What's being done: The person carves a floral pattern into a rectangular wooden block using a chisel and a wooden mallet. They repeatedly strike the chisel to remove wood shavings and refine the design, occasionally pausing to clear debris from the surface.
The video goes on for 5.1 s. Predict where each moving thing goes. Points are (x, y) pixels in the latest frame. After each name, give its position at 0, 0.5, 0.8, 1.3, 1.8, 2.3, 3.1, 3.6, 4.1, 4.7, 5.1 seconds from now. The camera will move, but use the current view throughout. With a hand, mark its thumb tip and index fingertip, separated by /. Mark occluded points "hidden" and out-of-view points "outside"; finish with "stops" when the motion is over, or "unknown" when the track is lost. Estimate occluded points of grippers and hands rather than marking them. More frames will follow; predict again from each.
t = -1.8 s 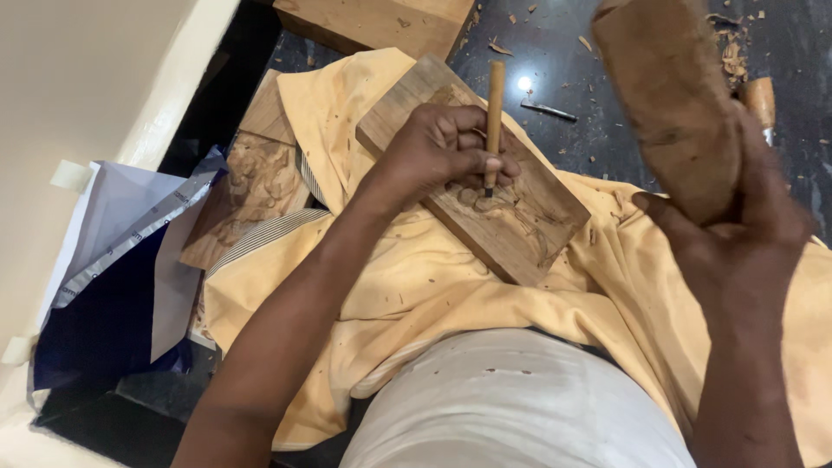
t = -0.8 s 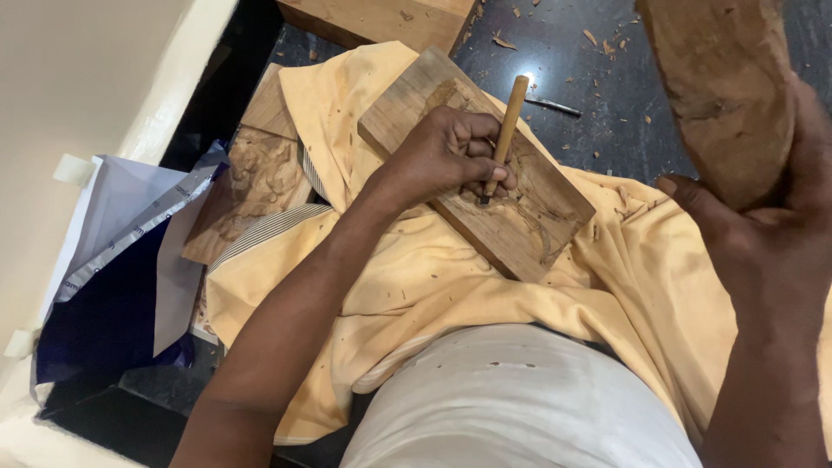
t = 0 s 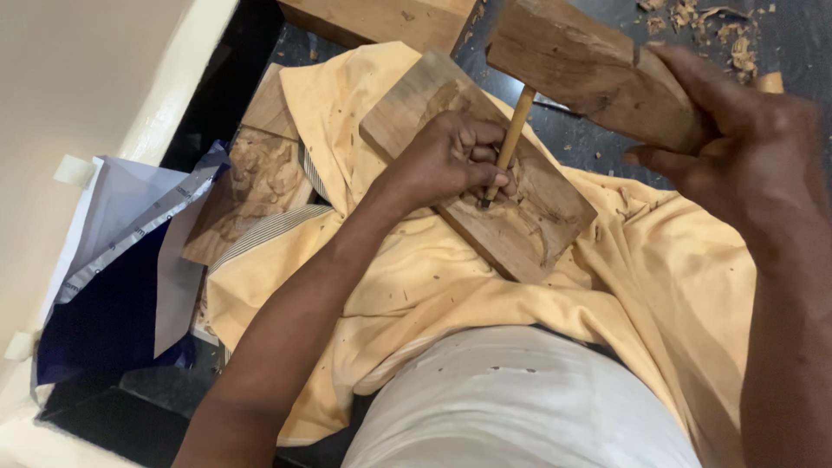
wooden block mallet: (601, 78) (590, 76) (604, 75) (652, 76) (679, 70) (607, 72) (685, 61) (687, 70) (613, 108) (809, 123) (604, 102)
slim wooden-handled chisel: (510, 143) (513, 146) (497, 160) (496, 134) (497, 138) (503, 140) (467, 106) (503, 141) (512, 154) (505, 148) (514, 159)
left hand: (504, 171)/(521, 150) (506, 179)/(519, 154) (497, 181)/(512, 162) (495, 167)/(506, 152) (495, 167)/(506, 155) (498, 168)/(514, 157) (475, 145)/(489, 128) (495, 172)/(513, 161) (494, 182)/(522, 167) (503, 178)/(510, 166) (506, 191)/(520, 177)
right hand: (636, 151)/(662, 48) (618, 161)/(649, 59) (616, 169)/(668, 63) (623, 170)/(701, 69) (625, 158)/(721, 60) (619, 173)/(676, 65) (631, 162)/(708, 71) (634, 169)/(714, 85) (636, 184)/(688, 84) (728, 189)/(756, 173) (633, 205)/(690, 127)

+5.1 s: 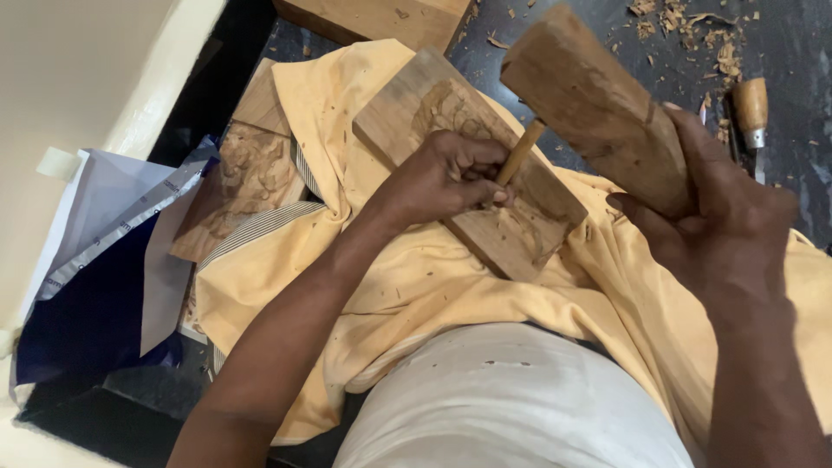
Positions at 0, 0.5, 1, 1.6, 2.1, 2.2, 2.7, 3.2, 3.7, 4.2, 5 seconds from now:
wooden block mallet: (601, 110) (772, 205) (754, 218) (577, 255) (553, 289) (580, 320) (776, 235) (755, 233) (549, 279) (563, 273) (747, 238)
slim wooden-handled chisel: (512, 164) (471, 150) (497, 191) (496, 221) (496, 246) (496, 251) (431, 153) (470, 189) hidden hidden (471, 197)
left hand: (504, 195)/(518, 181) (483, 181)/(492, 166) (491, 206)/(504, 186) (481, 250)/(509, 219) (480, 260)/(507, 225) (479, 260)/(508, 226) (448, 173)/(451, 154) (472, 204)/(483, 193) (484, 259)/(504, 212) (481, 239)/(492, 203) (473, 207)/(483, 193)
right hand: (627, 211)/(683, 137) (675, 297)/(731, 264) (653, 304)/(734, 288) (610, 304)/(671, 240) (601, 332)/(627, 270) (604, 329)/(672, 294) (671, 296)/(761, 270) (656, 299)/(735, 280) (595, 322)/(617, 279) (599, 315)/(624, 280) (655, 292)/(709, 291)

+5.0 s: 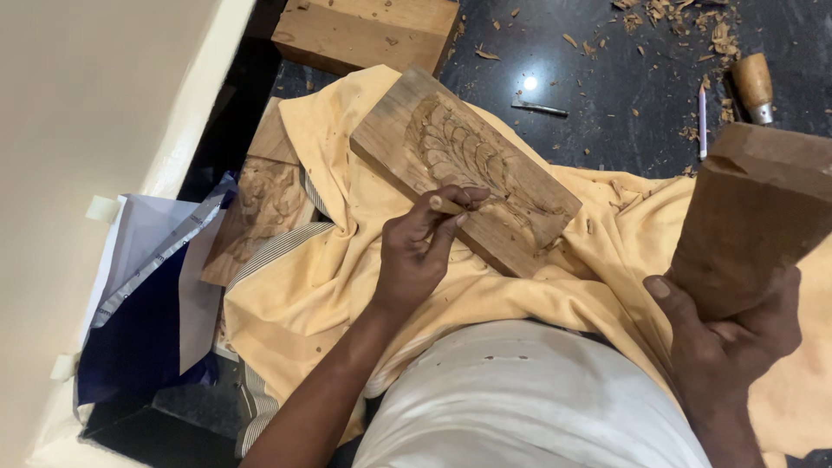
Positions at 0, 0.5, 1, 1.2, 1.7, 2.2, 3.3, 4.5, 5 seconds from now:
wooden block mallet: (751, 218) (701, 265) (568, 334) (548, 321) (627, 259) (723, 231) (499, 322) (500, 286) (534, 324)
slim wooden-handled chisel: (458, 205) (484, 221) (466, 216) (458, 214) (440, 209) (426, 202) (454, 233) (461, 228) (429, 209)
left hand: (461, 216)/(469, 201) (467, 233)/(485, 203) (480, 254)/(486, 218) (478, 252)/(483, 217) (453, 217)/(460, 200) (444, 208)/(444, 193) (464, 232)/(468, 208) (478, 249)/(474, 205) (448, 211)/(443, 196)
right hand: (660, 283)/(716, 278) (627, 299)/(667, 261) (598, 325)/(637, 277) (598, 337)/(621, 273) (624, 297)/(654, 263) (642, 289)/(680, 277) (598, 327)/(574, 267) (600, 299)/(578, 256) (613, 338)/(605, 278)

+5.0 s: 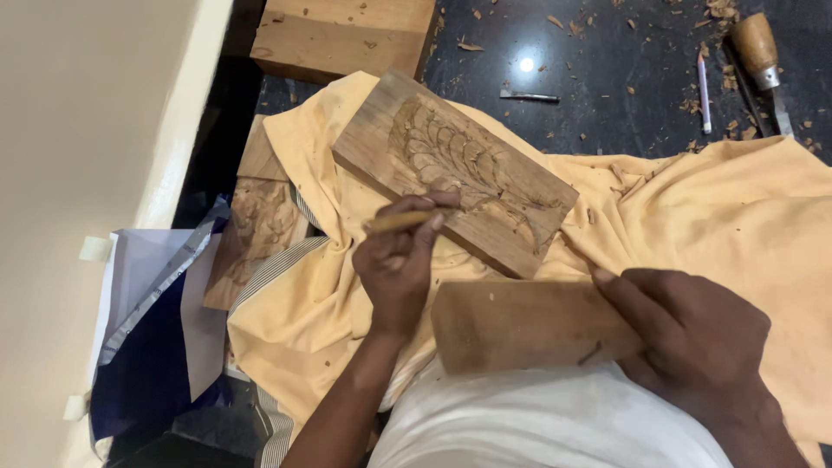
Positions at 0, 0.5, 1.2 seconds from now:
wooden block mallet: (536, 325) (539, 345) (740, 215)
slim wooden-handled chisel: (416, 218) (457, 237) (405, 194)
left hand: (435, 218)/(428, 203) (463, 237)/(468, 215) (428, 199)/(425, 188)
right hand: (620, 332)/(603, 272) (626, 337)/(620, 281) (663, 286)/(720, 279)

